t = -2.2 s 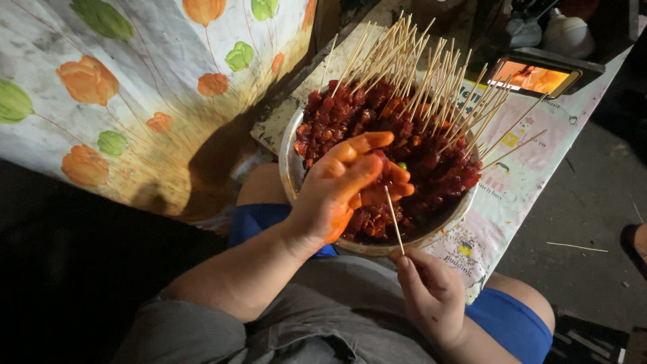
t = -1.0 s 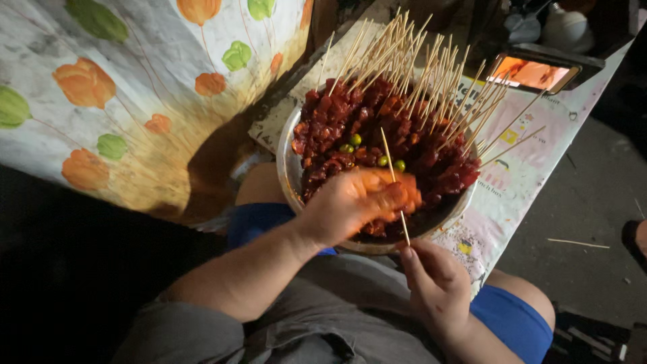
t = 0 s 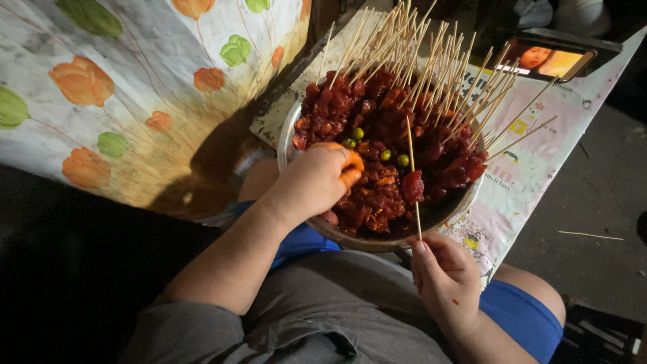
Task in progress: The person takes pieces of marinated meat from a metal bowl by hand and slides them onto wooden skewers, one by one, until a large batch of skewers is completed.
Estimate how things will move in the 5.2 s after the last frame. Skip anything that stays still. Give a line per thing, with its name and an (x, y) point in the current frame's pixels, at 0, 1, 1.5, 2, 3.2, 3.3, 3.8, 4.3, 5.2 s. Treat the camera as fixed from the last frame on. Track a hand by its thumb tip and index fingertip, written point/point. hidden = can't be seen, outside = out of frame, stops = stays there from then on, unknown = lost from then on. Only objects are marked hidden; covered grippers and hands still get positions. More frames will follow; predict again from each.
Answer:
wooden skewer: (414, 181) (400, 185) (378, 194) (382, 197) (389, 197) stops
red marinated meat piece: (412, 187) (400, 193) (381, 204) (386, 205) (391, 203) (388, 206) (389, 207) stops
red marinated meat piece: hidden (349, 129) (343, 142) (350, 144) (364, 155) (365, 159) (368, 162) (370, 164) (369, 168)
left hand: (361, 173)/(358, 165) (350, 134)/(364, 132) (336, 118)/(354, 117) (344, 129)/(364, 132) (346, 130)/(370, 128) (353, 134)/(370, 126) (354, 144)/(371, 135) (358, 144)/(370, 143) (347, 135)/(362, 133)
right hand: (419, 246)/(411, 241) (412, 251)/(406, 245) (399, 256)/(397, 247) (402, 255)/(400, 246) (407, 257)/(404, 245) (406, 257)/(404, 247) (403, 256)/(399, 247) (403, 255)/(400, 248) (408, 258)/(402, 252)

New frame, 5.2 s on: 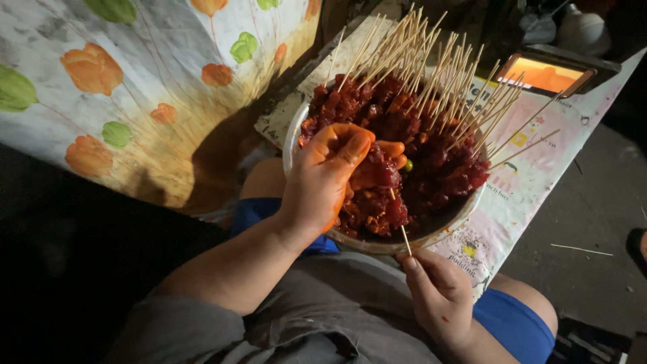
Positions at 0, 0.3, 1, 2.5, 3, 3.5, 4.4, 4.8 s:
wooden skewer: (394, 203) (387, 204) (391, 204) (387, 205) (390, 205) (400, 204) (410, 190) (400, 194)
red marinated meat piece: (396, 212) (389, 215) (394, 214) (390, 214) (393, 214) (402, 217) (413, 219) (405, 219)
red marinated meat piece: (379, 171) (374, 174) (380, 178) (375, 176) (379, 177) (398, 195) (407, 177) (399, 190)
left hand: (358, 137)/(372, 135) (364, 140)/(375, 140) (368, 148)/(383, 146) (364, 144)/(377, 139) (367, 155)/(379, 150) (396, 177)/(408, 183) (416, 199)/(426, 179) (395, 168)/(413, 173)

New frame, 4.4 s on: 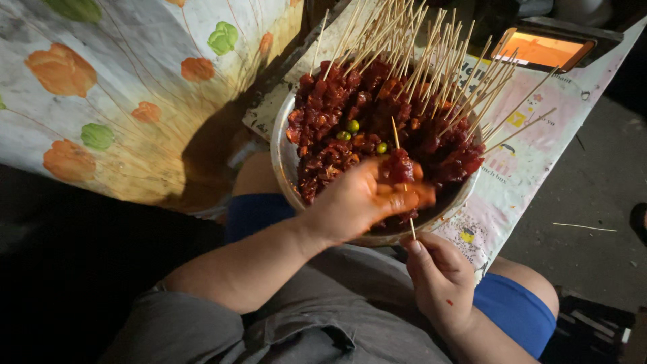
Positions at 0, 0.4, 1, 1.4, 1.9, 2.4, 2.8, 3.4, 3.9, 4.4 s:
wooden skewer: (403, 180) (394, 185) (420, 175) (422, 172) (422, 173) (395, 184) (377, 193) (380, 195) (382, 192) (385, 192)
red marinated meat piece: (407, 210) (399, 210) (418, 205) (419, 205) (420, 206) (401, 215) (389, 222) (391, 221) stops
red marinated meat piece: (400, 167) (390, 182) (417, 182) (419, 181) (420, 182) (396, 193) (383, 202) (386, 202) stops
red marinated meat piece: hidden hidden hidden hidden hidden (339, 137) (338, 142) (344, 138) (358, 153) (360, 146)
left hand: (408, 191)/(417, 169) (385, 160)/(404, 164) (378, 167)/(380, 155) (381, 204)/(374, 188) (359, 155)/(359, 146) (351, 138)/(362, 130) (333, 116)/(351, 111) (353, 139)/(369, 134) (349, 136)/(374, 138) (346, 134)/(367, 130)
right hand: (415, 247)/(408, 242) (410, 250)/(404, 244) (426, 243)/(416, 238) (425, 242)/(414, 238) (426, 243)/(415, 239) (412, 249)/(404, 244) (402, 256)/(395, 250) (403, 253)/(398, 247) stops

